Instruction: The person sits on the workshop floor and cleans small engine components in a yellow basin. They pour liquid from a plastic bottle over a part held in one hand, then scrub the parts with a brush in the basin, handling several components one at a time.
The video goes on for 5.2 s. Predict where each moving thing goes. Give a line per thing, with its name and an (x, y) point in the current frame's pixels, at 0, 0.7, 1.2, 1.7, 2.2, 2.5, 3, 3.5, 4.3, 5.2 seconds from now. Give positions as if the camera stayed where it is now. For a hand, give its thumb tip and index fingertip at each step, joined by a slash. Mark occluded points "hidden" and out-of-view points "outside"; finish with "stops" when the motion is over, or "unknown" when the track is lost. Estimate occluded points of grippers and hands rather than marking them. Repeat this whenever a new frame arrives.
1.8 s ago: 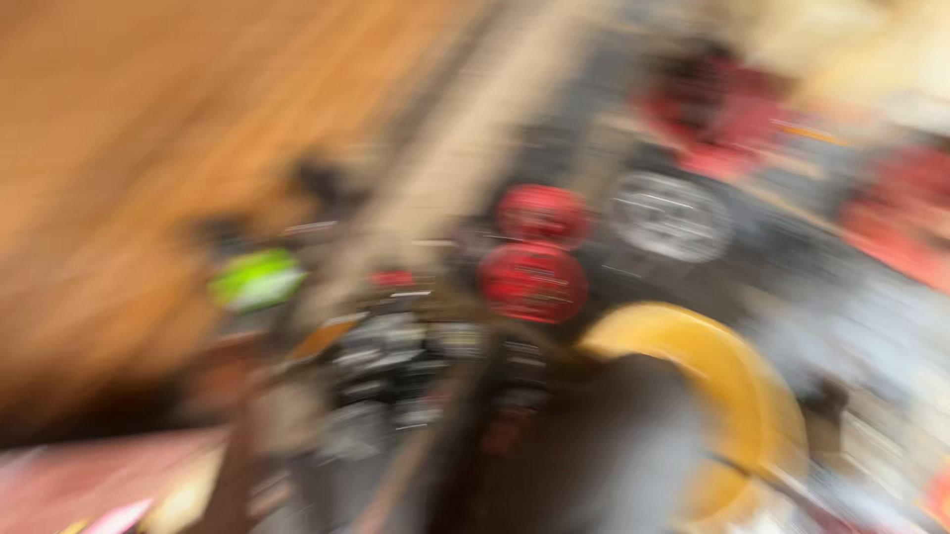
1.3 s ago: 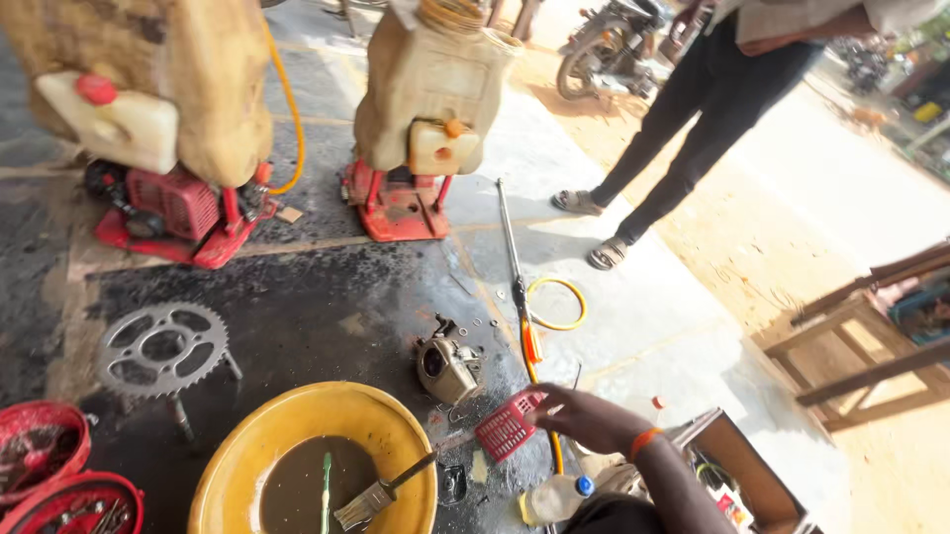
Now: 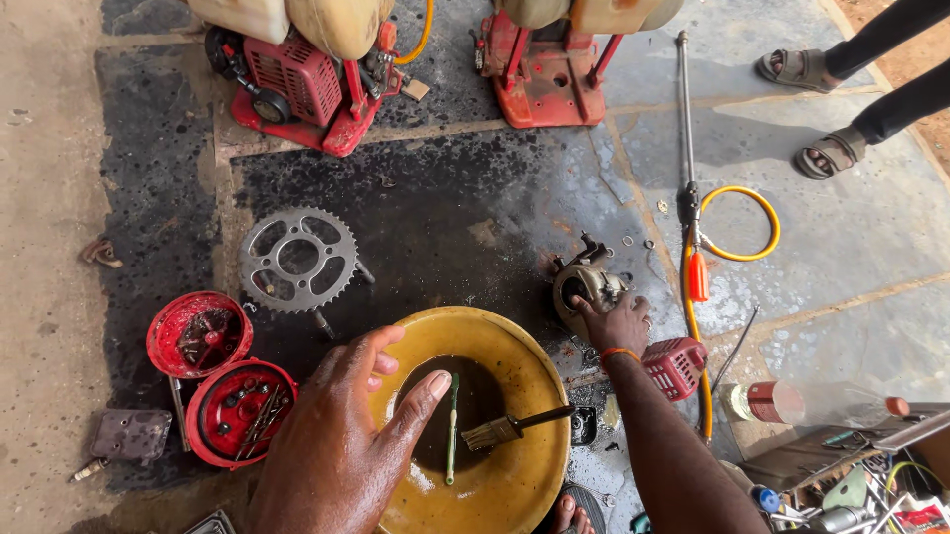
small whitish metal engine block: (586, 294) (607, 303) (525, 370) (464, 455) (428, 385) (449, 389) (457, 402) (451, 401) (465, 405) (461, 404)
black-handled paintbrush: (512, 426) (512, 426) (512, 426) (512, 426) (512, 426) (512, 426) (512, 426) (517, 418) (553, 414) (519, 396)
green and white toothbrush: (453, 427) (453, 427) (453, 427) (453, 437) (453, 450) (472, 454) (480, 502) (469, 502) stops
left hand: (440, 376)/(394, 332) (424, 344)/(377, 312) (471, 358)/(403, 339) (421, 378)/(408, 398) (367, 359)/(358, 383) (392, 362)/(384, 397) (405, 372)/(396, 407) (402, 368)/(395, 409) (426, 364)/(414, 391) (427, 359)/(418, 389)
right hand: (566, 292)/(623, 290) (604, 283)/(624, 308) (544, 356)/(552, 320) (469, 447)/(472, 397) (434, 462)/(447, 433) (473, 474)/(476, 440) (474, 489)/(488, 487) (479, 407)/(496, 395) (546, 402)/(538, 385) (474, 396)/(469, 395)

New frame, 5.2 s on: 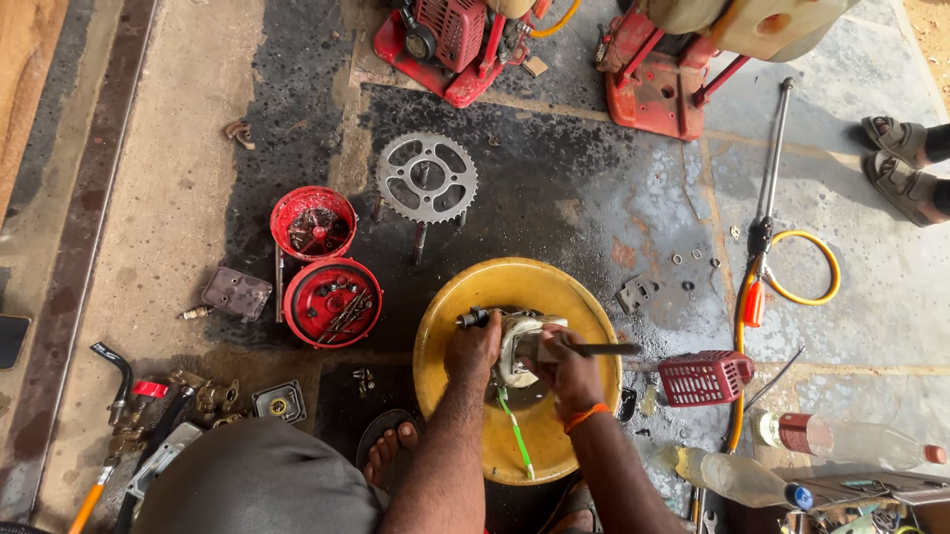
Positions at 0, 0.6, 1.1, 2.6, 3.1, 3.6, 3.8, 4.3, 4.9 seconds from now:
black-handled paintbrush: (579, 350) (535, 371) (538, 400) (610, 368) (547, 390) (606, 357) (581, 344) (583, 345) (578, 353)
left hand: (501, 298)/(476, 328) (500, 303)/(474, 333) (501, 304)/(469, 329) (500, 301)/(476, 328) (481, 289)/(460, 324) (487, 288)/(458, 328) (489, 290)/(464, 324) (497, 301)/(473, 341) (500, 310)/(466, 339)
right hand: (529, 346)/(523, 345) (532, 374)/(523, 361) (534, 382)/(528, 362) (589, 356)/(589, 351) (532, 390)/(542, 373) (586, 358)/(584, 342) (568, 328)/(561, 327) (569, 335)/(564, 334) (559, 356)/(557, 342)

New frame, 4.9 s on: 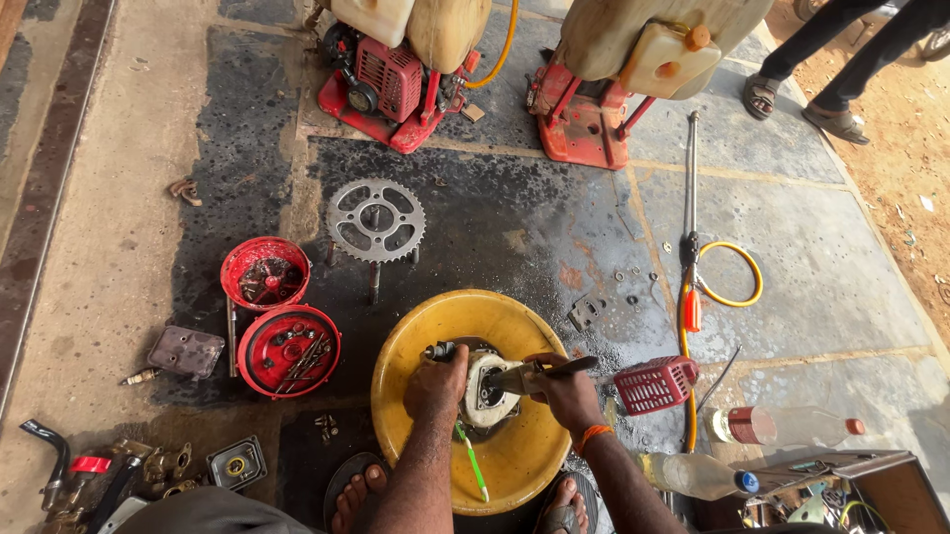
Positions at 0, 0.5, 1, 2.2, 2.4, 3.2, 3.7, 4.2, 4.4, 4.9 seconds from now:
black-handled paintbrush: (540, 374) (510, 385) (493, 386) (547, 405) (532, 388) (542, 378) (511, 409) (514, 409) (508, 400) (505, 393)
left hand: (462, 340)/(431, 373) (456, 339)/(422, 369) (463, 347)/(439, 335) (454, 333)/(436, 370) (456, 336)/(433, 373) (468, 335)/(437, 375) (466, 339)/(441, 373) (463, 334)/(441, 370) (463, 335)/(441, 369) (461, 334)/(441, 361)
right hand: (523, 379)/(521, 365) (492, 402)/(482, 388) (494, 386)/(492, 375) (540, 386)/(534, 383) (525, 376)/(518, 373) (514, 383)/(510, 371) (496, 400)/(492, 382) (497, 399)/(493, 385) (501, 390)/(497, 377) (501, 391)/(497, 374)

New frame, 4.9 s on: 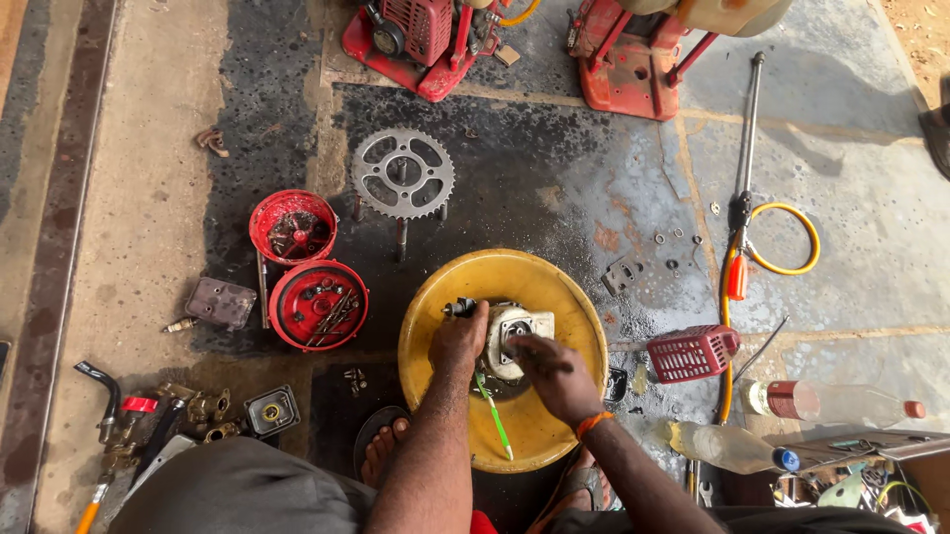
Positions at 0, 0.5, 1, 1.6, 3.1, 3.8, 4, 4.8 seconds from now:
black-handled paintbrush: (531, 355) (590, 333) (543, 379) (553, 334) (545, 375) (534, 385) (566, 355) (531, 388)
right hand: (527, 353)/(524, 335) (577, 337)/(579, 316) (531, 376)/(531, 366) (542, 329)/(534, 314) (533, 367)/(526, 353) (541, 369)/(527, 353) (524, 359)/(522, 347) (540, 369)/(523, 355)

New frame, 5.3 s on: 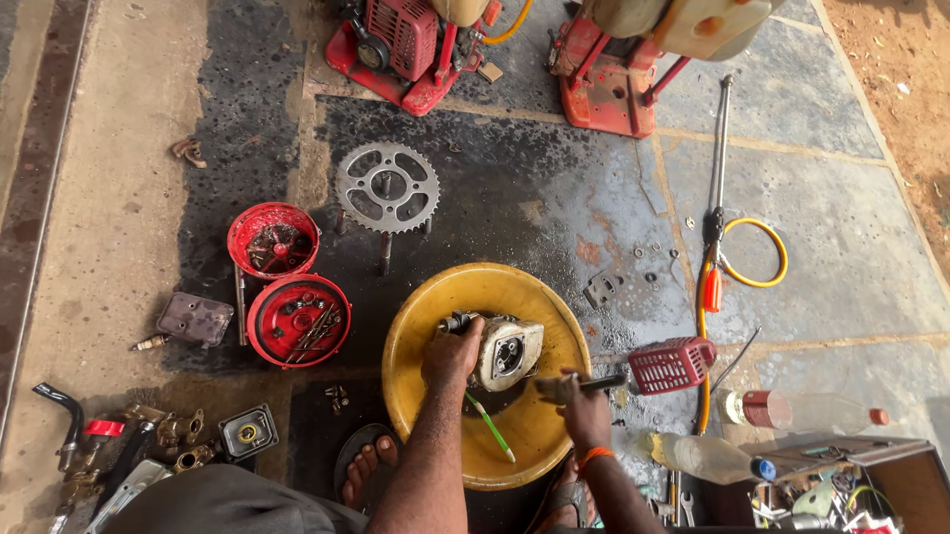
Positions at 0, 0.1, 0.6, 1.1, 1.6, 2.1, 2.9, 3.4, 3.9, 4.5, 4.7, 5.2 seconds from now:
black-handled paintbrush: (579, 387) (549, 398) (574, 364) (546, 376) (514, 395) (552, 342) (558, 352) (541, 390) (553, 341) (542, 362) (509, 418) (533, 392)
left hand: (486, 308)/(453, 337) (487, 306)/(441, 323) (502, 316)/(437, 313) (530, 329)/(465, 296) (530, 312)/(454, 293) (515, 303)/(446, 297) (525, 305)/(453, 297) (516, 299)/(444, 297) (519, 306)/(450, 300) (523, 309)/(457, 301) (524, 306)/(461, 302) (538, 314)/(467, 299)
right hand: (567, 377)/(561, 370) (541, 389)/(542, 379) (551, 363)/(543, 357) (524, 363)/(524, 349) (513, 368)/(504, 355) (517, 360)/(510, 343) (538, 351)/(535, 345) (520, 377)/(518, 367) (522, 351)/(514, 337) (518, 368)/(510, 347) (513, 371)/(499, 356) (514, 369)/(509, 348)

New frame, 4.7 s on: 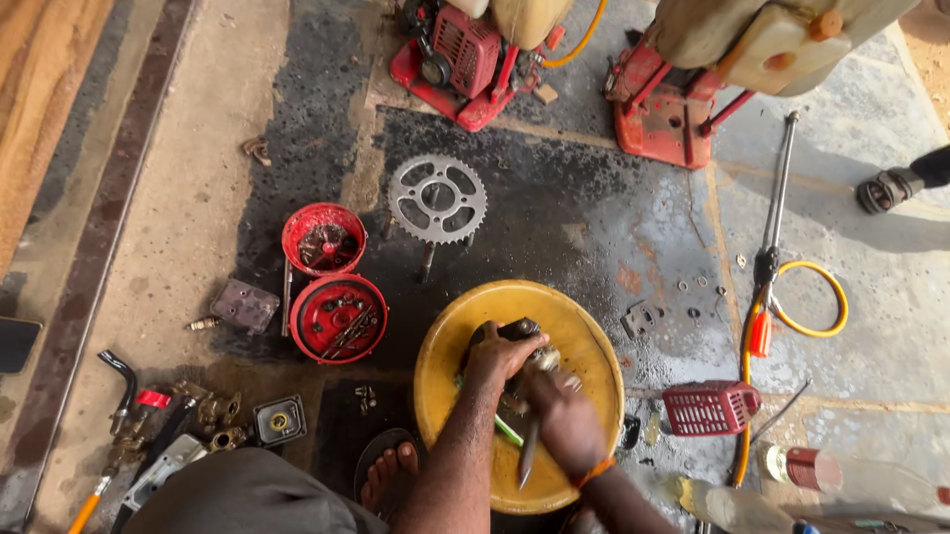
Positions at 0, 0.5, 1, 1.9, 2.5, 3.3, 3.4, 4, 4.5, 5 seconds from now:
small whitish metal engine block: (530, 363) (532, 378) (539, 383) (515, 377) (520, 371) (504, 363) (503, 356) (497, 357) (500, 368) (509, 375)
black-handled paintbrush: (530, 441) (557, 418) (575, 395) (555, 409) (561, 395) (543, 376) (520, 387) (526, 391) (520, 401) (531, 405)
left hand: (557, 328)/(493, 317) (571, 338)/(499, 314) (576, 343)/(510, 313) (539, 330)/(473, 325) (525, 328)/(468, 336) (506, 319)/(442, 343) (507, 316)/(440, 338) (510, 318)/(437, 335) (516, 327)/(456, 335) (524, 328)/(457, 337)
right hand: (539, 393)/(526, 376) (540, 391)/(537, 369) (561, 388)/(550, 373) (545, 397)/(544, 385) (536, 390)/(536, 375) (520, 386)/(522, 374) (518, 383)/(520, 369) (501, 379)/(505, 361) (512, 395)/(513, 377) (525, 398)/(523, 386)

